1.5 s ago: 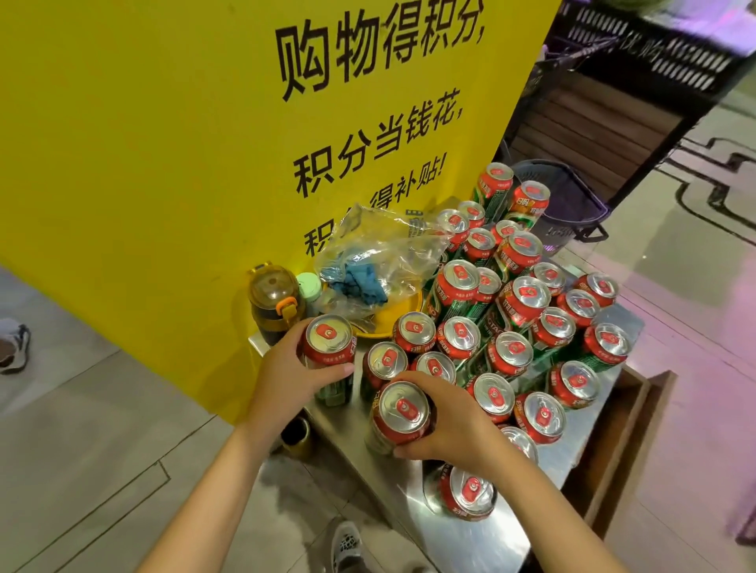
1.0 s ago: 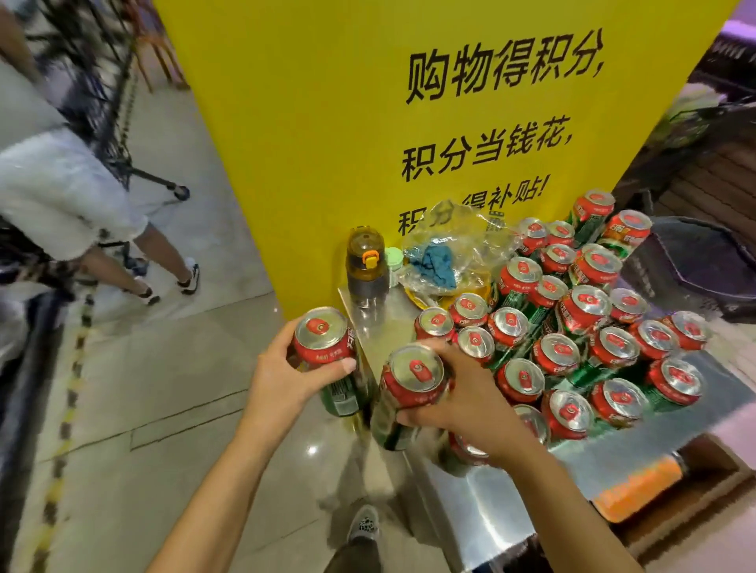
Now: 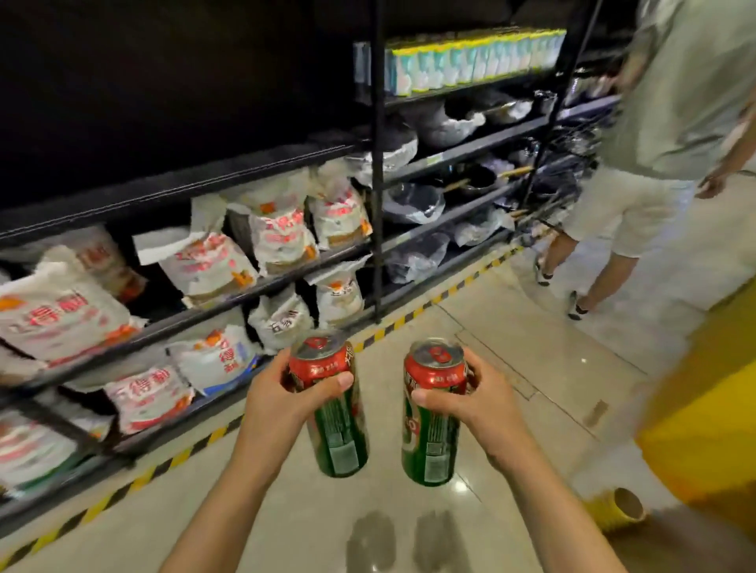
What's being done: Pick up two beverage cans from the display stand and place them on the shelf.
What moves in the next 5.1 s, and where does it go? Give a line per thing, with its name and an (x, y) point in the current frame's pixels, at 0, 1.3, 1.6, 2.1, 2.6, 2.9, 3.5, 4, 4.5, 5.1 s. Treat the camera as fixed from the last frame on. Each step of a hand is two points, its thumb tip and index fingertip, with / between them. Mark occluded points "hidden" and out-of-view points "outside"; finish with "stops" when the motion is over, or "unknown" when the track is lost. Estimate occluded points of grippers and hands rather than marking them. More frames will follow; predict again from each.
green and red Tsingtao beer can: (331, 403) outside outside outside outside outside outside outside stops
green and red Tsingtao beer can: (432, 411) (64, 219) (32, 197) outside (1, 161) (5, 160) (13, 165) (30, 173) stops
left hand: (359, 379)/(329, 344) outside outside outside outside outside outside (5, 201)/outside (1, 201)/outside outside
right hand: (417, 403)/(421, 357) (40, 221)/(51, 198) (11, 196)/(23, 177) outside outside outside outside/(15, 154) (13, 200)/(28, 177) stops

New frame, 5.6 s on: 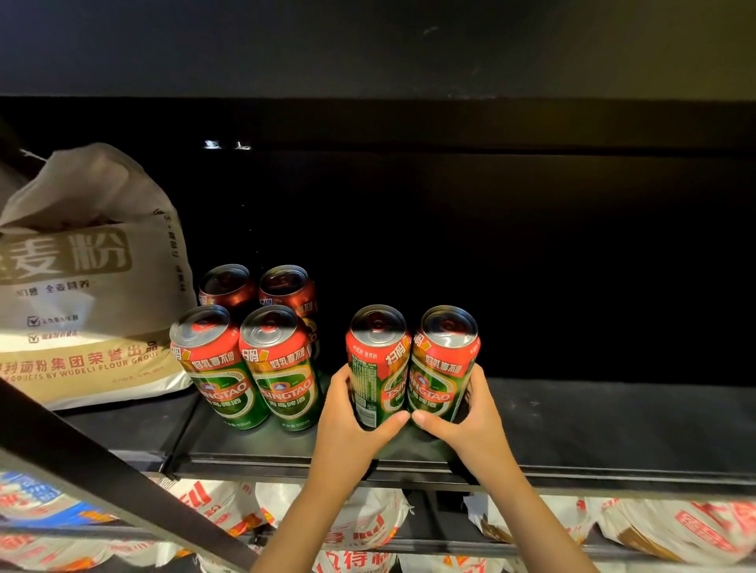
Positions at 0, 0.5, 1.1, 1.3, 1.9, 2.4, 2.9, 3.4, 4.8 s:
green and red Tsingtao beer can: (379, 366) (379, 368) (380, 367) (381, 368) (379, 369) (375, 368) (372, 366) (360, 357) (348, 332)
green and red Tsingtao beer can: (442, 365) (442, 365) (442, 364) (443, 364) (441, 363) (437, 361) (434, 358) (420, 353) (403, 328)
left hand: (406, 412)/(370, 365) (393, 413)/(360, 364) (402, 411)/(374, 378) (397, 414)/(363, 362) (406, 418)/(365, 362) (398, 414)/(359, 367) (393, 420)/(344, 381) (379, 405)/(332, 375) (364, 378)/(328, 360)
right hand: (410, 417)/(441, 364) (418, 410)/(438, 367) (413, 413)/(439, 366) (417, 413)/(437, 370) (413, 414)/(434, 367) (410, 413)/(430, 368) (412, 416)/(428, 373) (398, 409)/(420, 370) (387, 379)/(410, 352)

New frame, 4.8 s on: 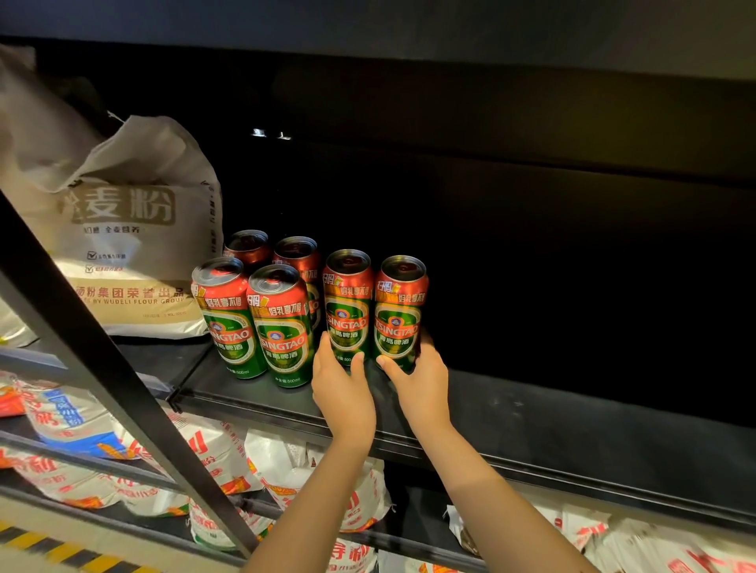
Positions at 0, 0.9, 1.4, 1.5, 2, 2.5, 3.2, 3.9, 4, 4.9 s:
left hand: (356, 351)/(327, 330) (356, 348)/(329, 328) (368, 377)/(334, 343) (369, 389)/(341, 351) outside/(439, 550) unknown
right hand: (378, 357)/(404, 337) (380, 352)/(400, 341) (389, 369)/(414, 340) (400, 384)/(417, 354) outside unknown

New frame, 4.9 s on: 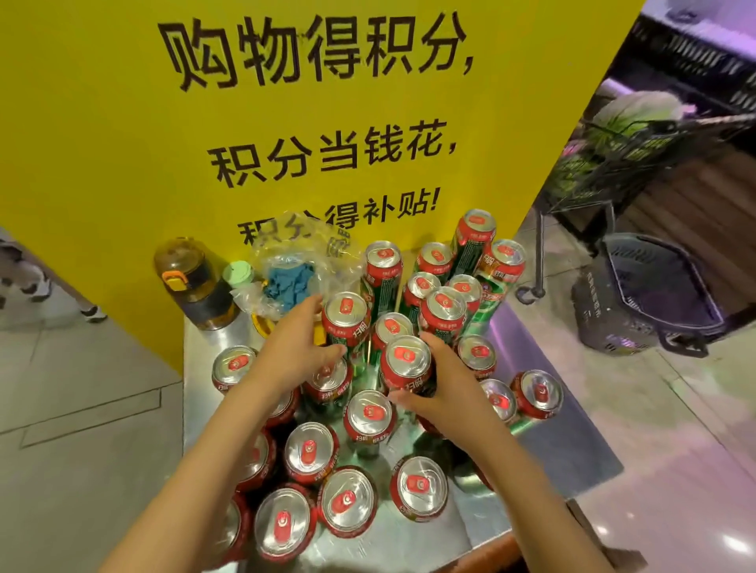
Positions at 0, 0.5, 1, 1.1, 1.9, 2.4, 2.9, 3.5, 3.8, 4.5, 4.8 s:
green and red Tsingtao beer can: (346, 326) (346, 324) (342, 300) (335, 287) outside hidden hidden hidden hidden hidden hidden
green and red Tsingtao beer can: (405, 371) (405, 371) (419, 339) (433, 323) outside hidden hidden hidden hidden hidden hidden
left hand: (347, 348)/(323, 292) (358, 351)/(346, 293) (368, 312)/(337, 259) (365, 296)/(328, 238) outside unknown
right hand: (385, 395)/(407, 335) (380, 393)/(404, 343) (395, 351)/(427, 294) (404, 335)/(440, 273) outside/(97, 513) unknown

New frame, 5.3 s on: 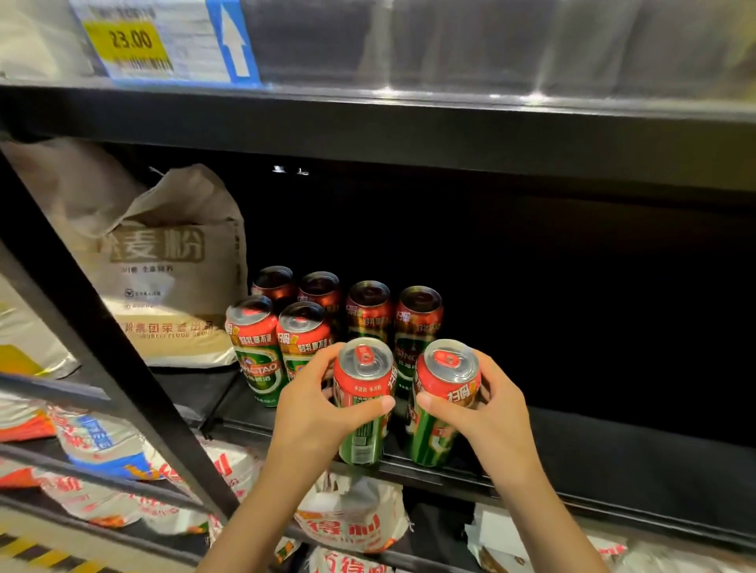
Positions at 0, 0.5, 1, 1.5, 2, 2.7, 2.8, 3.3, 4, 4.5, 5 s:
green and red Tsingtao beer can: (364, 402) (353, 378) (346, 380) (361, 384) (357, 384) (359, 385) (360, 386) (358, 387) (361, 386) (362, 382) (359, 380)
green and red Tsingtao beer can: (442, 403) (421, 380) (411, 382) (420, 385) stops
left hand: (398, 404)/(362, 346) (382, 390)/(372, 343) (386, 391)/(368, 332) (385, 429)/(340, 383) (370, 433)/(347, 396) (379, 432)/(344, 396) (375, 435)/(346, 395) (365, 438)/(339, 395) (376, 438)/(343, 400) (368, 435)/(341, 395) (371, 432)/(343, 396)
right hand: (414, 405)/(439, 351) (400, 381)/(427, 346) (390, 385)/(426, 345) (404, 425)/(419, 395) (398, 426)/(425, 394) (398, 430)/(427, 392) (398, 430)/(425, 394) (396, 429)/(424, 397) (398, 436)/(423, 398) stops

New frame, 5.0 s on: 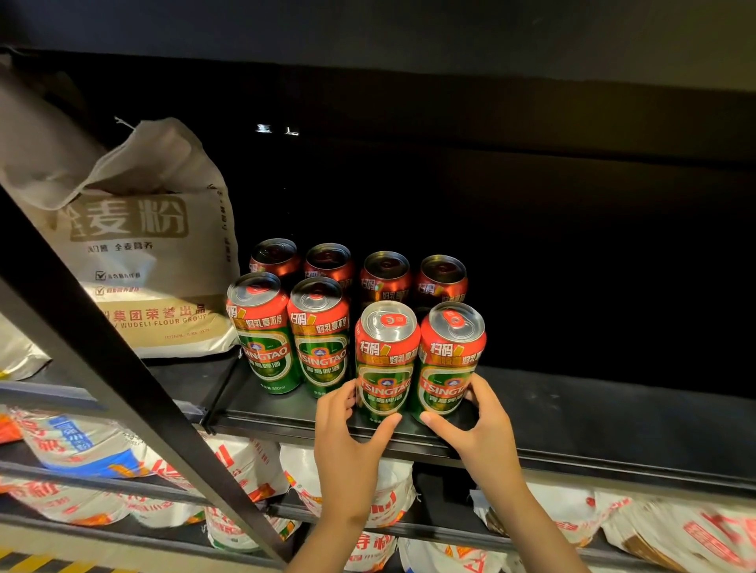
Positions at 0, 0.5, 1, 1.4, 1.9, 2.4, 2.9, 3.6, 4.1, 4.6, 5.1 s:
green and red Tsingtao beer can: (385, 360) (380, 350) (379, 346) (380, 345) (378, 348) (379, 350) hidden hidden hidden hidden hidden
left hand: (396, 414)/(361, 378) (391, 403)/(354, 370) (393, 400)/(359, 376) (391, 395)/(355, 373) (386, 397)/(355, 374) (419, 469)/(423, 435) unknown
right hand: (421, 416)/(447, 374) (412, 409)/(441, 370) (411, 404)/(443, 367) (410, 405)/(439, 367) (410, 399)/(438, 362) (500, 528)/(518, 487) unknown

